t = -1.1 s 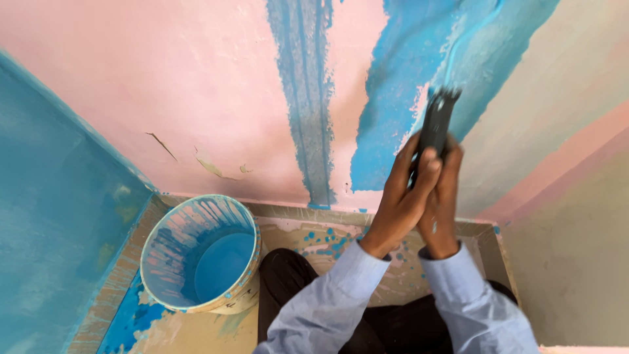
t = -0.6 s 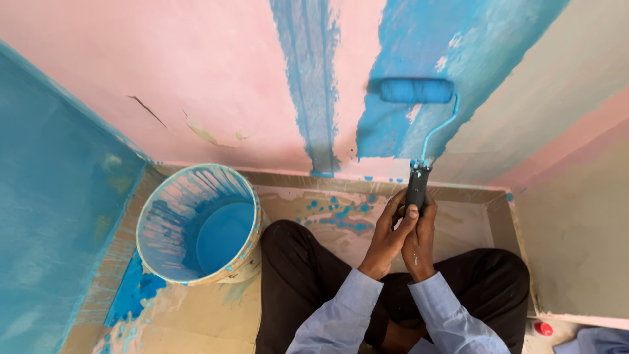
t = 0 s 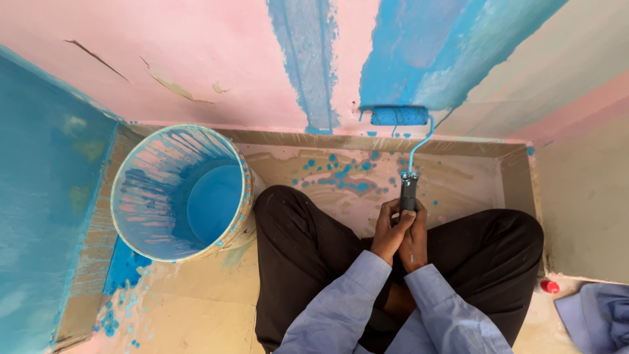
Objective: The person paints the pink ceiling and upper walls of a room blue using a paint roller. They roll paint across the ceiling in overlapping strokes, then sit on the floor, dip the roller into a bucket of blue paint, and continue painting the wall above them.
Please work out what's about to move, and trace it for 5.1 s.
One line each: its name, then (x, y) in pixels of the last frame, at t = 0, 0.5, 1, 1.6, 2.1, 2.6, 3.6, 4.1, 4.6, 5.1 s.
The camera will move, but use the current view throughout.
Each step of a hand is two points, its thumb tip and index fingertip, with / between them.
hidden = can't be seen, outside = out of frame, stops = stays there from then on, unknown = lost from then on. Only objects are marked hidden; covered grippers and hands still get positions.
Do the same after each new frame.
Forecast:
blue paint roller with black handle: (413, 155) (411, 156) (450, 102) outside outside (418, 118) (369, 141) (390, 80) (378, 140) (387, 81)
left hand: (412, 214)/(405, 203) (411, 217)/(403, 204) (424, 187)/(420, 162) (597, 43)/outside (490, 116)/(478, 68) (404, 187)/(398, 168) (367, 199)/(358, 184) (370, 158)/(360, 136) (374, 198)/(368, 186) (379, 161)/(371, 140)
right hand: (404, 212)/(409, 198) (402, 214)/(406, 201) (427, 184)/(433, 163) outside (488, 96)/(498, 59) (393, 184)/(403, 166) (355, 202)/(365, 183) (359, 157)/(374, 137) (363, 202)/(373, 184) (365, 163)/(383, 139)

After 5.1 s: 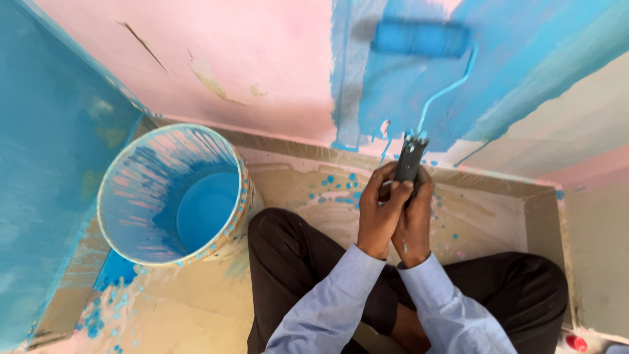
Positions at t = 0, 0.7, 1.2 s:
blue paint roller with black handle: (427, 106) outside (450, 78)
left hand: (408, 186)/(401, 164) outside (427, 161)/(419, 139)
right hand: (393, 186)/(414, 164) outside (412, 164)/(429, 139)

